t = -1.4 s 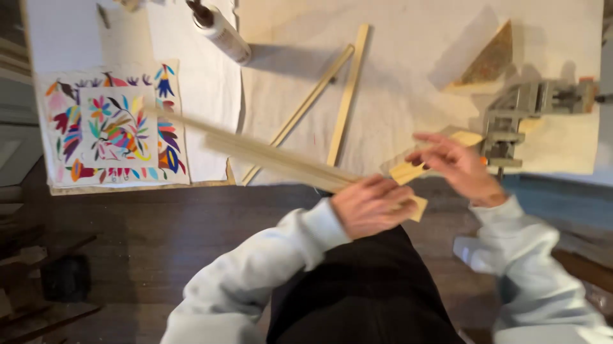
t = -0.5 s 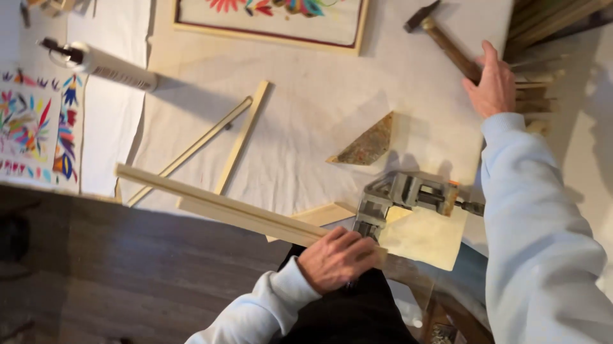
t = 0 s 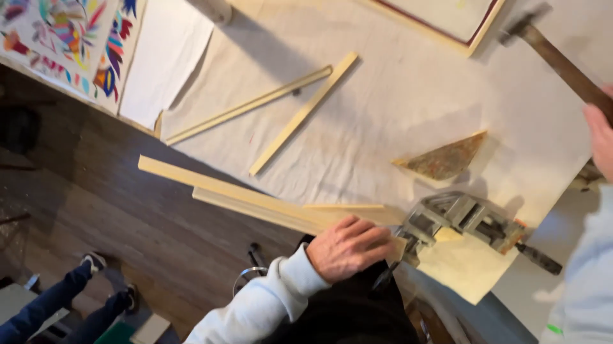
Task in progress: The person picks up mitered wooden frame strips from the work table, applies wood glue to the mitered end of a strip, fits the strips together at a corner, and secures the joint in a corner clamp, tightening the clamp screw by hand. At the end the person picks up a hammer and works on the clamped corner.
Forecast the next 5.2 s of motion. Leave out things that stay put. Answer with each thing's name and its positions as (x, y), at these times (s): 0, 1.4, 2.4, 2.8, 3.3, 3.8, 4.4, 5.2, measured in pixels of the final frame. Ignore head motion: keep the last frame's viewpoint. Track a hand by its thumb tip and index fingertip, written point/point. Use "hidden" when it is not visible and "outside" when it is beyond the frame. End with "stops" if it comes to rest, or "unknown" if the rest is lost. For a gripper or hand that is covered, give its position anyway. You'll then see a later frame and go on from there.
long mitered wooden frame strip: (269, 203) (402, 159) (522, 169) (517, 167) (518, 167) (516, 163) stops
short mitered wooden frame strip: (292, 222) (411, 201) (399, 180) (391, 187) (404, 187) stops
wooden-handled hammer: (569, 73) (380, 33) stops
rusty triangular metal plate: (446, 160) (446, 160) (446, 160) (446, 160) (478, 160) (480, 188) (469, 201) (463, 200)
left hand: (374, 262)/(391, 250) (462, 289)/(471, 281) (415, 204)/(428, 202) (407, 207)/(421, 204) (444, 163)/(463, 143) (453, 184)/(471, 170) (448, 196)/(464, 185) (444, 197)/(455, 185)
right hand: (583, 112)/(587, 101) (434, 203)/(428, 164) (524, 158)/(563, 142) (521, 154)/(558, 141) (524, 156)/(556, 142) (526, 153)/(546, 154) (524, 153)/(539, 148) (531, 151)/(528, 150)

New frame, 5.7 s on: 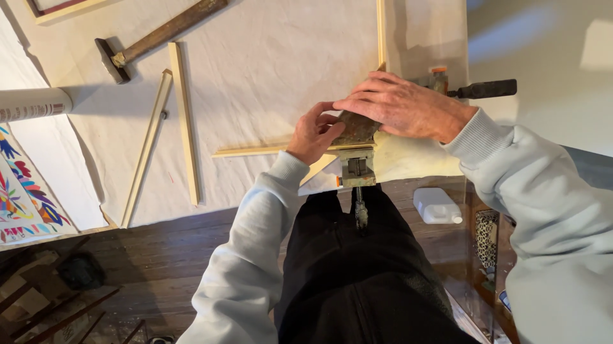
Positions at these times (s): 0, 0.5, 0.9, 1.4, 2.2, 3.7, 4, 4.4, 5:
short mitered wooden frame strip: (293, 149) (301, 147) (302, 145) (302, 144) (318, 145) stops
rusty triangular metal plate: (358, 118) (358, 120) (357, 119) (373, 105) stops
wide angle-cut wooden block: (315, 169) (315, 169) (315, 169) (315, 169) (315, 169) (325, 212) (356, 173) (370, 147) (370, 147)
dark clamp screw handle: (361, 215) (361, 215) (361, 215) (361, 215) (372, 212) (365, 220) (367, 217) (367, 217) (374, 217)
left hand: (340, 125)/(337, 107) (303, 152)/(305, 143) (303, 149)/(304, 142) (311, 166)/(314, 141) (283, 161)/(282, 142) (316, 211)/(317, 189) (342, 158)/(353, 147) (350, 137)/(364, 124) (350, 136)/(362, 123)
right hand: (380, 126)/(335, 103) (381, 132)/(335, 103) (365, 116)/(336, 104) (418, 172)/(423, 165) (365, 219)/(387, 201) (380, 215)/(355, 219) (376, 217)/(357, 226) (377, 215)/(358, 219) (391, 214)/(359, 222)

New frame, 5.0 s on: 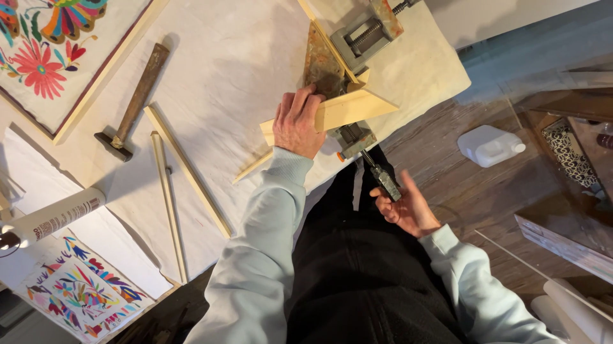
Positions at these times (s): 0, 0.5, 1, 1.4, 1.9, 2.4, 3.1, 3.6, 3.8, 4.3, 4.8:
wide angle-cut wooden block: (328, 116) (328, 117) (326, 118) (325, 117) (318, 123) (321, 122) (317, 122) (317, 119) (318, 121) (322, 146) (303, 175)
dark clamp screw handle: (386, 183) (387, 183) (385, 184) (384, 182) (377, 180) (377, 180) (377, 180) (379, 183) (379, 185) (370, 172) (381, 186)
left hand: (318, 116)/(320, 99) (319, 116)/(319, 100) (317, 116)/(318, 101) (317, 119)/(318, 100) (318, 140)/(299, 110) (315, 141)/(317, 111) (317, 141)/(317, 110) (319, 148)/(318, 120) (316, 148)/(318, 122) (317, 167)/(311, 148) (305, 179)/(296, 166)
right hand: (403, 175)/(376, 195) (381, 190)/(397, 181) (396, 179)/(379, 191) (378, 188)/(395, 180) (383, 143)/(392, 116) (374, 102)/(373, 77) (375, 102)/(370, 81) (397, 166)/(370, 186) (391, 174)/(375, 191) (370, 185)/(383, 171) (393, 181)/(379, 194)

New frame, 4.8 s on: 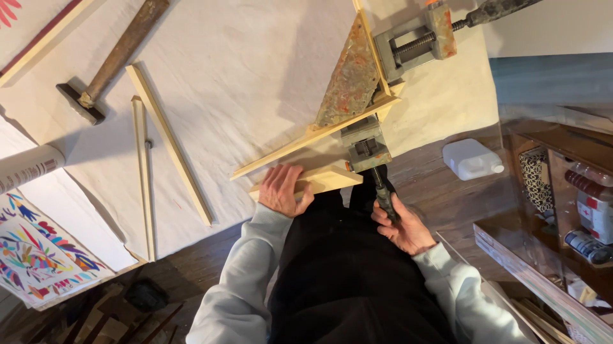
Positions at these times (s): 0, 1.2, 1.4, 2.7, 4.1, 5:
short mitered wooden frame strip: (314, 137) (314, 137) (314, 137) (314, 137) (314, 137) (281, 129)
rusty triangular metal plate: (351, 78) (346, 77) (348, 77) (328, 73) stops
wide angle-cut wooden block: (308, 182) (306, 182) (306, 182) (316, 177) (326, 128) (326, 128)
dark clamp screw handle: (386, 202) (370, 198) stops
left hand: (308, 184)/(300, 169) (326, 119)/(314, 88) (320, 111)/(314, 88) (313, 188)/(305, 164) (289, 151)/(297, 128) (256, 142)/(262, 130)
right hand: (395, 195)/(378, 206) (389, 201)/(397, 195) (392, 127)/(390, 118) (384, 161)/(383, 140) (409, 126)/(407, 114) (383, 175)/(386, 167)

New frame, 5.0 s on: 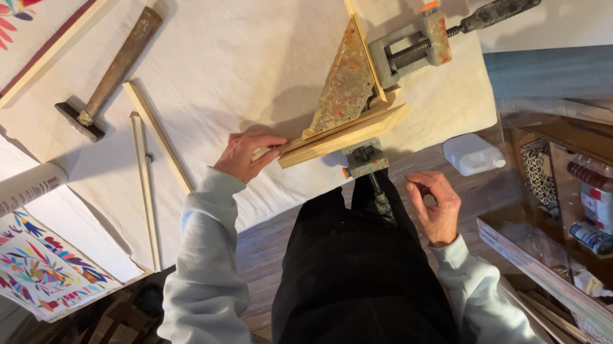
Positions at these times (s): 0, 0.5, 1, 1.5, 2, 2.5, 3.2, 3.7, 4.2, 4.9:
rusty triangular metal plate: (345, 85) (345, 85) (348, 90) (347, 85) (362, 85) stops
wide angle-cut wooden block: (344, 137) (344, 137) (344, 137) (344, 137) (344, 137) (360, 140) (362, 136) (360, 136) stops
dark clamp screw handle: (384, 207) (384, 207) (384, 207) (384, 207) (384, 207) (398, 212) stops
left hand: (279, 155)/(284, 142) (312, 132)/(305, 111) (299, 145)/(309, 128) (299, 143)/(307, 129) (320, 157)/(316, 139) (373, 151)/(387, 132) (374, 150)/(387, 128) stops
right hand: (409, 184)/(412, 176) (413, 188)/(417, 179) (370, 114)/(339, 101) (362, 98)/(326, 92) (409, 113)/(406, 88) (386, 216)/(405, 197) (409, 207)/(384, 211) (397, 215)/(401, 199) (395, 220)/(405, 205) (397, 216)/(400, 200)

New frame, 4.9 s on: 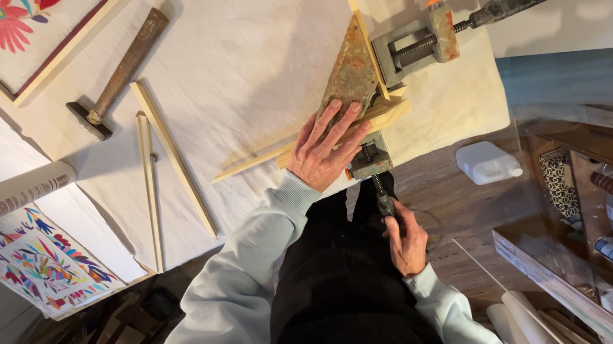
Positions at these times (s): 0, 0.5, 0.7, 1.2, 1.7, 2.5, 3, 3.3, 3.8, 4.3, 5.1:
left hand: (359, 146)/(368, 122) (359, 148)/(367, 125) (360, 147)/(369, 124) (359, 148)/(367, 126) (359, 147)/(365, 126) (357, 145)/(363, 126) (357, 145)/(361, 126) (333, 146)/(335, 120) (282, 145)/(294, 134) (280, 146)/(288, 134) (351, 144)/(362, 129)
right hand: (390, 216)/(394, 200) (389, 220)/(402, 204) (401, 212)/(390, 205) (395, 215)/(395, 203) (385, 217)/(399, 198) (391, 212)/(391, 204) (395, 208)/(386, 201) (385, 212)/(383, 199) (382, 212)/(382, 198) (382, 211)/(381, 198) (380, 211)/(392, 193)

